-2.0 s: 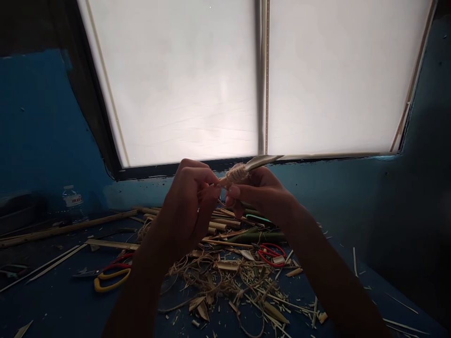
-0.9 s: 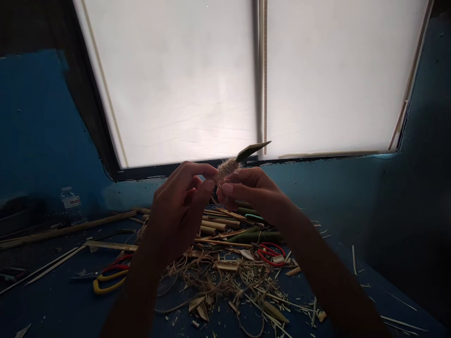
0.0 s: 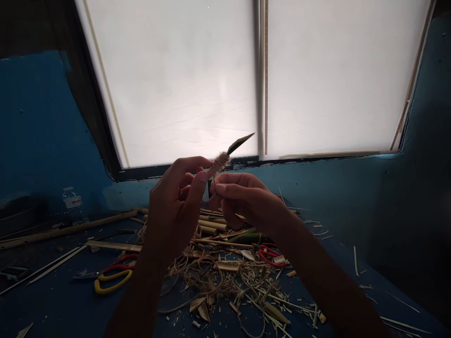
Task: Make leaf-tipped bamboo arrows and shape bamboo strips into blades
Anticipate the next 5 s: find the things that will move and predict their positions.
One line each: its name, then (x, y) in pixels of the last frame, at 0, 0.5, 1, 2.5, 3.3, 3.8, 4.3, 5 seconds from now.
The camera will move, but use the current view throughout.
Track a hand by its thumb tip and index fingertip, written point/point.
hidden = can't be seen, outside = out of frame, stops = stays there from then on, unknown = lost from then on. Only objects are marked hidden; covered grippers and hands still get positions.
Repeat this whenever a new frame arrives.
leaf-tipped bamboo arrow bound with twine: (214, 169) (214, 168) (214, 167) (220, 170) (217, 167) (220, 168) (213, 165) (195, 167)
left hand: (211, 173)/(212, 169) (210, 174)/(214, 163) (205, 171)/(208, 174) (218, 184)/(213, 183) (214, 180)/(208, 178) (217, 182)/(212, 180) (211, 177)/(206, 171) (200, 167)/(204, 171)
right hand: (216, 185)/(213, 195) (219, 179)/(212, 190) (212, 188)/(214, 197) (216, 178)/(212, 185) (223, 178)/(222, 177) (217, 178)/(222, 181) (249, 154)/(249, 157) (248, 160)/(246, 166)

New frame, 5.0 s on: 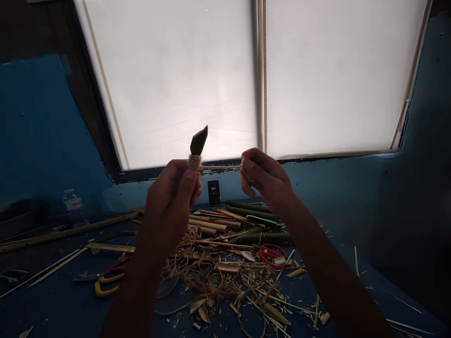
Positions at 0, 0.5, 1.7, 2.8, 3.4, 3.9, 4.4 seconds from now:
leaf-tipped bamboo arrow bound with twine: (194, 169) (179, 176) (206, 183) (193, 185) (182, 186) (183, 196) (186, 202)
green and black utility knife: (261, 221) (261, 221) hidden (259, 221) (246, 169) (237, 184) (241, 165)
left hand: (198, 169)/(202, 172) (185, 162)/(191, 172) (215, 184)/(218, 191) (200, 176)/(205, 179) (189, 172)/(195, 163) (185, 164)/(191, 159) (185, 164)/(194, 162)
right hand: (246, 161)/(244, 167) (241, 167)/(240, 173) (224, 188)/(233, 205) (249, 220)/(250, 215) (240, 177)/(245, 170) (229, 194)/(237, 180) (229, 177)/(234, 169)

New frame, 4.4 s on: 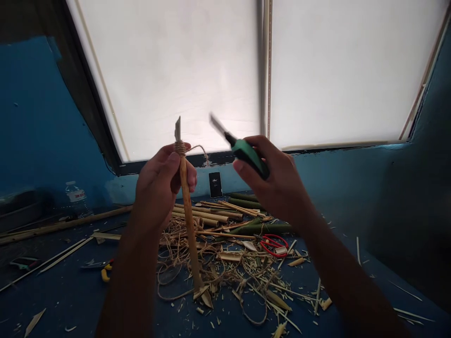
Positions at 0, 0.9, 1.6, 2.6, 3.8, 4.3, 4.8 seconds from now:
leaf-tipped bamboo arrow bound with twine: (186, 192) (198, 173) (199, 181) (188, 178) (189, 173) (201, 163) (198, 161)
green and black utility knife: (245, 153) (249, 157) (249, 154) (238, 169) (219, 173) (221, 171) (222, 171)
left hand: (183, 152)/(194, 150) (211, 165)/(212, 167) (201, 166)/(219, 161) (207, 176)/(207, 148) (206, 169)/(210, 148) (214, 168)/(211, 176) (207, 164)/(206, 177)
right hand: (231, 165)/(237, 157) (223, 169)/(235, 179) (238, 151)/(237, 156) (238, 178)/(231, 161) (217, 179)/(218, 158) (223, 181)/(224, 161) (226, 179)/(224, 161)

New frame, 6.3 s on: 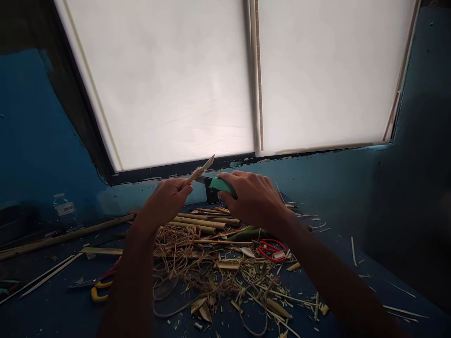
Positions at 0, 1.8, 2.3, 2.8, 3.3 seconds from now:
leaf-tipped bamboo arrow bound with twine: (191, 179) (209, 183) (210, 184) (179, 173) (176, 171)
green and black utility knife: (220, 185) (255, 218) stops
left hand: (194, 187)/(186, 197) (202, 205)/(211, 196) (212, 193)/(212, 209) (178, 170)/(200, 181) (179, 165)/(183, 163)
right hand: (222, 192)/(218, 177) (218, 184)/(218, 189) (219, 183)/(220, 189) (193, 214)/(198, 196) (214, 206)/(226, 215)

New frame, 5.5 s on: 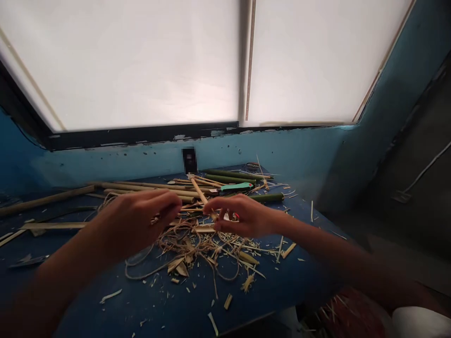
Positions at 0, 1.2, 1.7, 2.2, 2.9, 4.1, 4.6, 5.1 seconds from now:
leaf-tipped bamboo arrow bound with twine: (202, 196) (175, 234) stops
red and yellow scissors: (39, 260) (39, 260) (39, 260) (39, 260) (39, 260) (77, 262) (149, 243) (220, 223)
short flat bamboo strip: (205, 229) (205, 229) (200, 216) (200, 219) (216, 225) (221, 229) (228, 230) hidden
right hand: (215, 229)/(202, 215) (223, 233)/(220, 233) (225, 226)/(221, 224) (221, 237)/(219, 237) (224, 236)/(228, 244) (223, 234)/(222, 235) (223, 231)/(223, 234) (241, 223)/(213, 232)

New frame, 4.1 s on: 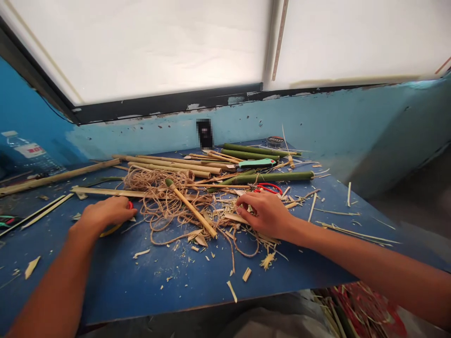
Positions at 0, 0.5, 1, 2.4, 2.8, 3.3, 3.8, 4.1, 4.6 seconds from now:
red and yellow scissors: (113, 221) (162, 211) (246, 196) (262, 199) (254, 205) (250, 208) (252, 210) stops
short flat bamboo strip: (243, 206) (247, 206) hidden (219, 152) (237, 169) (234, 174) (236, 174) (236, 176) (239, 178)
right hand: (240, 208)/(239, 209) (241, 206)/(240, 209) (271, 201)/(233, 209) (243, 206)/(241, 202) (237, 214)/(235, 207) (235, 220)/(245, 216) (235, 221)/(242, 218) (235, 222)/(238, 217) (243, 225)/(249, 220)

